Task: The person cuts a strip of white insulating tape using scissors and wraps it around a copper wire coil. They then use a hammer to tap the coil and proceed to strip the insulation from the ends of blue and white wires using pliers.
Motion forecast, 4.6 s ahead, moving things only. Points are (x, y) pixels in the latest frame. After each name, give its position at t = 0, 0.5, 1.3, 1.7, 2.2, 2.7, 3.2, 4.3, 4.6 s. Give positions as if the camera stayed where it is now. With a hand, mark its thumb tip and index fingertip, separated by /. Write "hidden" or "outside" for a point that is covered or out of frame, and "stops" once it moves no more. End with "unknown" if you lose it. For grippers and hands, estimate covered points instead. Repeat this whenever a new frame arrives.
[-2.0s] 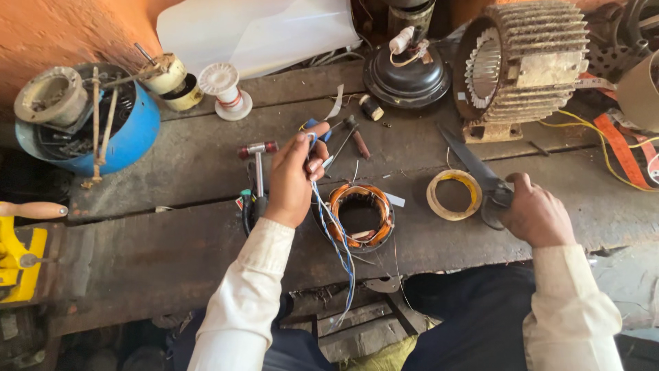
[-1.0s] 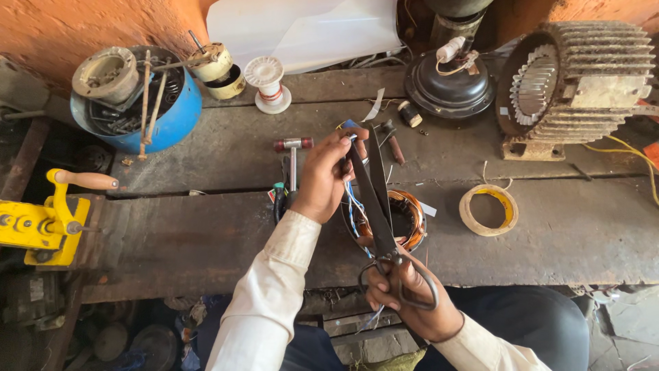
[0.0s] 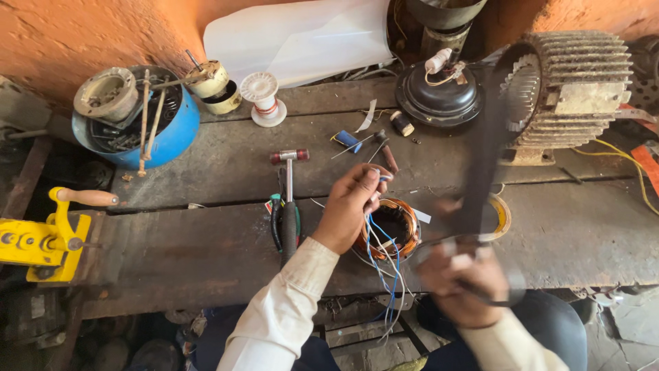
large metal scissors: (474, 211) (501, 189) (519, 178) (505, 179) stops
bunch of loose blue and white wires: (379, 242) (358, 223) (357, 228) (367, 242) (365, 241) (507, 172) (524, 160) (465, 137) (375, 202)
twisted blue and white wire: hidden hidden hidden (381, 272) (361, 260) (312, 263) (296, 165) (242, 140) (250, 156)
left hand: (373, 174)/(386, 178) (327, 151)/(335, 148) (330, 155)/(328, 151) (354, 162)/(356, 160) (383, 188)/(390, 153) (332, 180)/(348, 174) (221, 141)/(237, 120) (280, 187)/(292, 169) (335, 172)/(363, 167)
right hand: (453, 261)/(444, 225) (501, 222)/(529, 187) (524, 202)/(539, 178) (410, 178)/(411, 154) (393, 186)/(388, 182) outside/(639, 143) (644, 162)/(615, 153) (567, 163)/(560, 166) (407, 219)/(409, 218)

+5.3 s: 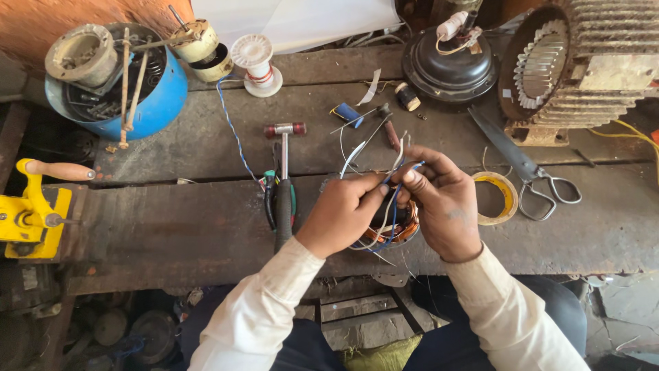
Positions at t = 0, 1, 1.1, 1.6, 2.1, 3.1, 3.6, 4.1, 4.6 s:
bunch of loose blue and white wires: (391, 204) (402, 204) (398, 208) (389, 228) (392, 235) (389, 218) (342, 172) (321, 184) (344, 151)
left hand: (384, 188)/(386, 179) (387, 195)/(392, 179) (385, 187)/(390, 164) (390, 194)/(396, 175) (392, 202)/(399, 189) (388, 187)/(388, 177) (302, 136)/(310, 135) (259, 124)/(262, 126) (266, 127)/(253, 105)
right hand: (410, 172)/(408, 155) (411, 182)/(403, 174) (407, 185)/(399, 178) (394, 204)/(385, 202) (394, 215)/(384, 213) (400, 195)/(400, 183) (379, 212)/(370, 182) (359, 222)/(357, 209) (397, 187)/(397, 180)

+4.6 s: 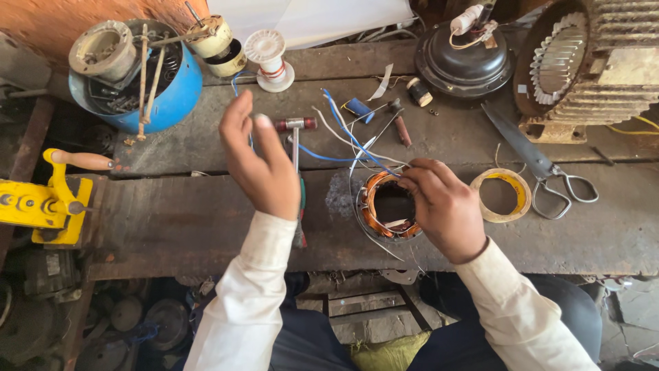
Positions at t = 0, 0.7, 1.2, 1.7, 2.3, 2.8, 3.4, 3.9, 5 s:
large metal scissors: (539, 164) (539, 164) (529, 161) (453, 188) (386, 218) (429, 203) (524, 151) (519, 137) (519, 137)
bunch of loose blue and white wires: (352, 146) (394, 165) (353, 181) (342, 177) (346, 172) (384, 205) (365, 174) (351, 184) (514, 100)
left hand: (274, 122)/(262, 100) (386, 176)/(396, 150) (340, 130)/(359, 119) (321, 115)/(343, 111) (328, 121)/(352, 119) (391, 161)/(410, 160) (366, 142)/(374, 132) (309, 128)/(335, 117) (368, 171)/(372, 155)
right hand: (406, 183)/(406, 176) (445, 174)/(447, 154) (535, 189)/(547, 152) (483, 195)/(442, 189) (421, 254)/(362, 235) (417, 251)/(387, 222) (518, 173)/(546, 148) (459, 173)/(457, 154) (510, 152)/(499, 158)

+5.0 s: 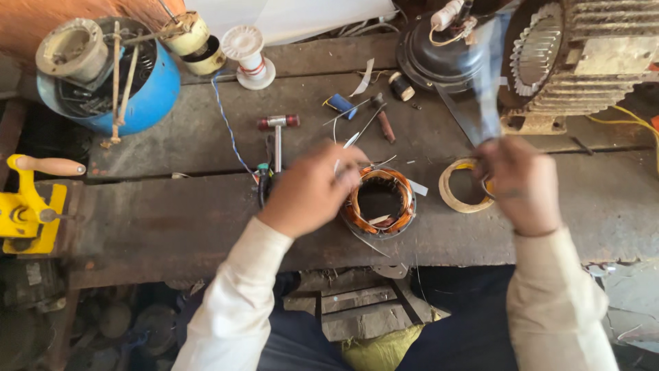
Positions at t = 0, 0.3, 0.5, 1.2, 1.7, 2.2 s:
bunch of loose blue and white wires: (488, 98) (410, 155) stops
copper wire coil stator: (379, 203) (382, 204) (380, 205) (354, 194) stops
green-handled cutting pliers: (264, 183) (264, 183) (264, 183) (267, 193) (272, 187) (216, 125)
left hand: (346, 174)/(350, 158) (361, 240)/(376, 214) (361, 241)/(371, 222) (280, 171)/(260, 159) (270, 167)/(256, 167) (213, 137)/(198, 137)
right hand: (486, 150)/(477, 156) (434, 169)/(441, 174) (434, 167)/(438, 164) (434, 165)/(439, 162) (464, 146)/(469, 145) (465, 143)/(471, 131)

